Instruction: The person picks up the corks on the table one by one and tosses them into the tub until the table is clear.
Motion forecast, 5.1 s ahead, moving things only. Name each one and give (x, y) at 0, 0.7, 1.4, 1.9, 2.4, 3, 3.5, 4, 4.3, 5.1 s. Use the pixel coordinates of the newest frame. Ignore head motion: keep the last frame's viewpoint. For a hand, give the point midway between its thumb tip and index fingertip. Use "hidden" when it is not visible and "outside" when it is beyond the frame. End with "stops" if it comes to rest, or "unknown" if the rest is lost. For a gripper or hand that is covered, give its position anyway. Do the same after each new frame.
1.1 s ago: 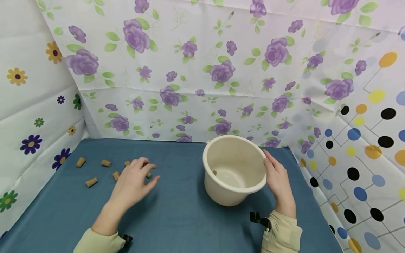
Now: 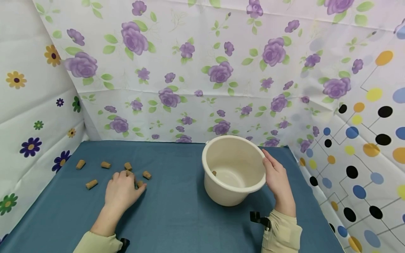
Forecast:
tan cork: (140, 184) (140, 184) (146, 185) (147, 186) (148, 187) (148, 184) (148, 181) (151, 175) (156, 172) (176, 163)
left hand: (140, 187) (139, 188) (142, 189) (145, 191) (145, 191) (147, 186) (147, 183) (150, 177) (154, 174) (173, 165)

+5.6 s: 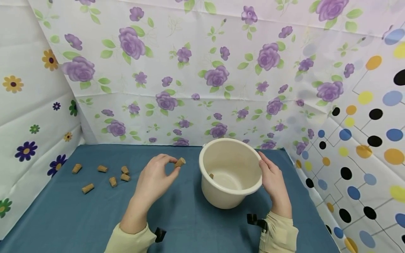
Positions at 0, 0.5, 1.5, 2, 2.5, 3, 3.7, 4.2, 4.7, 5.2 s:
tan cork: (180, 162) (186, 160) (202, 159) (208, 159) (217, 161) (221, 164) (220, 174) stops
left hand: (178, 165) (183, 163) (200, 160) (206, 160) (215, 162) (219, 164) (217, 163) (217, 163) (215, 162) (210, 159)

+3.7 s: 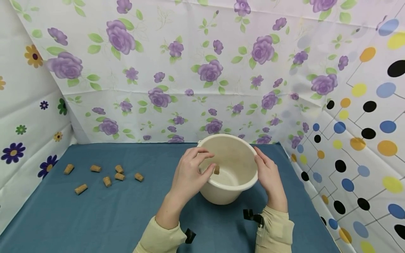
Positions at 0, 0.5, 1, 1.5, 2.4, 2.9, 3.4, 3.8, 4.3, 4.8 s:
left hand: (212, 160) (212, 160) (210, 159) (204, 156) (184, 157) (169, 164) (137, 176) (107, 186) (84, 188) (81, 195)

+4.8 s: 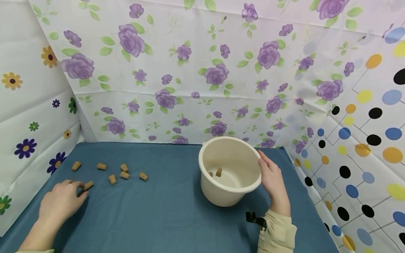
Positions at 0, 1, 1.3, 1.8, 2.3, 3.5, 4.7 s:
tan cork: (88, 186) (86, 184) (87, 184) (86, 183) (86, 181) (96, 170) (117, 161)
left hand: (87, 192) (85, 187) (84, 187) (84, 186) (84, 184) (94, 173) (117, 163)

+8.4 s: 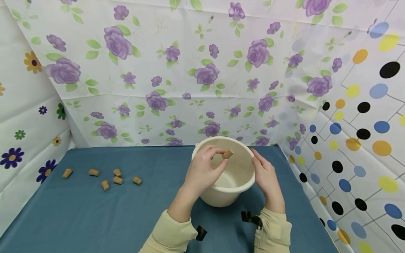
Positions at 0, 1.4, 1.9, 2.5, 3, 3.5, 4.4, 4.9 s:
left hand: (224, 156) (222, 158) (220, 159) (203, 162) (176, 166) (157, 167) (130, 171) (116, 169)

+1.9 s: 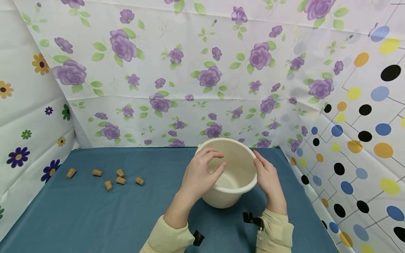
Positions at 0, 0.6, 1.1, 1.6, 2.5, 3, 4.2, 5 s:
left hand: (222, 160) (205, 162) (179, 167) (160, 168) (133, 171) (119, 169) (77, 175) (67, 179)

